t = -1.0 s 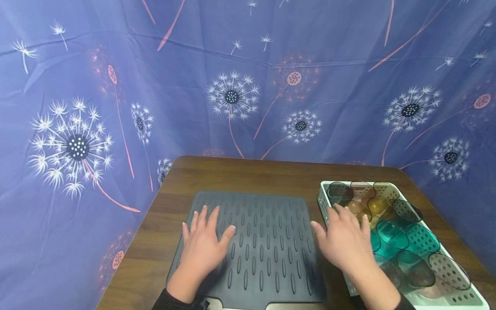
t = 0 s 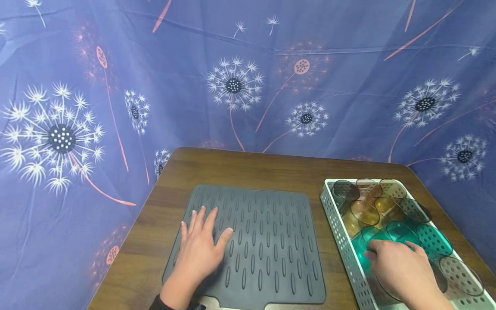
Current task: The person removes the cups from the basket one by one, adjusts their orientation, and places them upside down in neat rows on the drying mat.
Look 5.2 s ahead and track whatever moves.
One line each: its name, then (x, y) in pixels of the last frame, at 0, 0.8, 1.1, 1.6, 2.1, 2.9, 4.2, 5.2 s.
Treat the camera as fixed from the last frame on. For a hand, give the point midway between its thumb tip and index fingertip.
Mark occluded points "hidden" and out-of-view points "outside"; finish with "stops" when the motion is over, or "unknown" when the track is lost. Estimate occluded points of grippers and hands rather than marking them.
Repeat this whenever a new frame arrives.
teal cup: (366, 244) (297, 223) (267, 230) (219, 201) (206, 187) (202, 187) stops
pink cup: (394, 281) (394, 281) (394, 281) (394, 281) (383, 279) (401, 254) (223, 212) (240, 187)
left hand: (224, 220) (246, 227) (259, 237) (219, 194) (207, 181) (185, 167) (224, 209) (242, 184)
right hand: (375, 262) (320, 229) (288, 236) (308, 236) (381, 273) (417, 264) (319, 249) (387, 278)

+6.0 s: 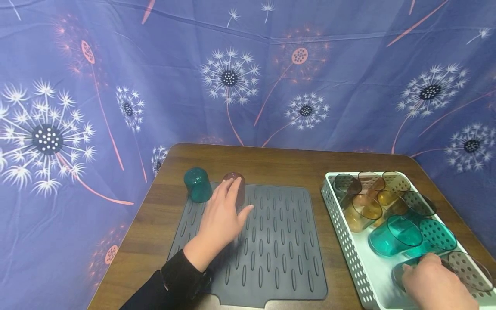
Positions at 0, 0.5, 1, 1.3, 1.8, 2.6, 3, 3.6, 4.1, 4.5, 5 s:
smoky black cup: (411, 273) (365, 258) (303, 238) (294, 232) (274, 184) (271, 187) (267, 187) stops
teal cup: (394, 237) (394, 237) (394, 237) (394, 237) (394, 237) (393, 241) (394, 221) (305, 229) (294, 200) (307, 187) (305, 186)
pink cup: (467, 272) (467, 272) (467, 272) (467, 272) (467, 272) (467, 272) (467, 272) (467, 272) (467, 272) (467, 272) (450, 265)
left hand: (247, 195) (264, 211) (293, 239) (289, 228) (278, 185) (273, 187) (310, 204) (309, 230) (298, 200) (309, 188) (307, 186)

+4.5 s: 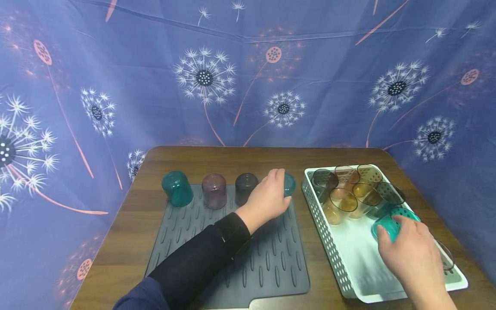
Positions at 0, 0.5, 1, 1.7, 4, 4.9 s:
pink cup: (442, 258) (416, 254) (430, 250) (272, 237) (176, 216) (176, 216)
teal cup: (393, 223) (393, 223) (393, 223) (393, 223) (277, 222) (222, 218)
left hand: (288, 185) (287, 183) (286, 182) (270, 241) (236, 233) (224, 217)
right hand: (394, 225) (419, 258) (450, 256) (294, 235) (301, 228) (323, 220)

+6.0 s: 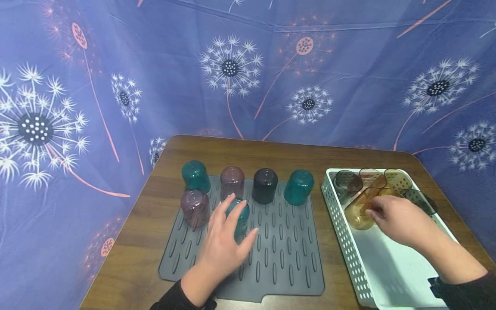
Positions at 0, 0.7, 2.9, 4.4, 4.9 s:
amber cup: (364, 210) (286, 238) (272, 225) hidden hidden
amber cup: (391, 205) (391, 205) hidden (308, 221) (303, 224)
smoky black cup: (420, 202) (420, 202) (420, 202) (403, 210) (401, 209)
left hand: (251, 219) (271, 239) (291, 238) (311, 225) (308, 229)
right hand: (375, 216) (314, 238) unknown

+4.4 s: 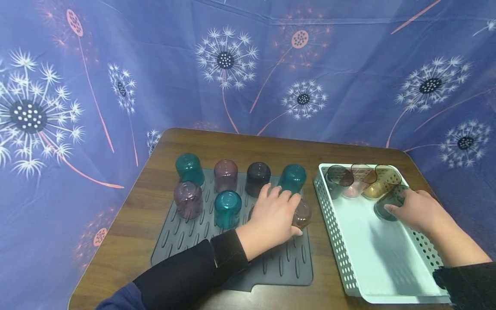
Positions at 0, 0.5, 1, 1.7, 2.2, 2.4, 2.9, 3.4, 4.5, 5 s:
amber cup: (299, 214) (295, 216) (288, 217) stops
smoky black cup: (392, 204) (390, 203) (386, 162) (225, 247) (181, 239) (180, 239) (177, 235) stops
smoky black cup: (338, 181) (338, 181) (338, 181) (338, 181) (338, 181) (337, 179) (339, 179) (310, 187) (230, 246) (227, 245)
left hand: (302, 217) (299, 221) (275, 215) (229, 249) (188, 232) (187, 233) (166, 218) (187, 222) (238, 250) (236, 248)
right hand: (404, 203) (403, 212) (413, 172) (279, 236) (357, 175) (349, 177) (348, 182) (334, 197) (336, 193) (356, 179)

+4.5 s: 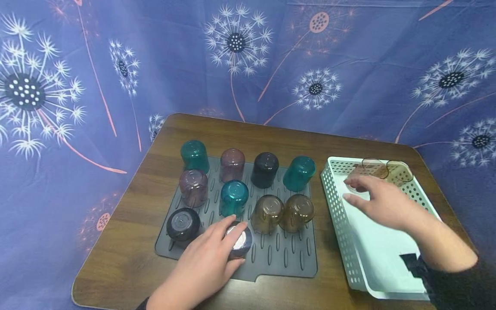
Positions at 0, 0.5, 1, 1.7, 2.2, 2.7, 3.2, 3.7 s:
pink cup: (370, 172) (366, 178) (349, 196) (284, 263) (280, 252) (274, 243) (271, 238) hidden
amber cup: (398, 175) (398, 175) (398, 175) (398, 175) (398, 175) (386, 177) (384, 182) (402, 172)
left hand: (246, 244) (244, 242) (251, 242) (282, 268) (293, 267) (286, 254) (287, 254) (303, 249)
right hand: (347, 190) (366, 176) unknown

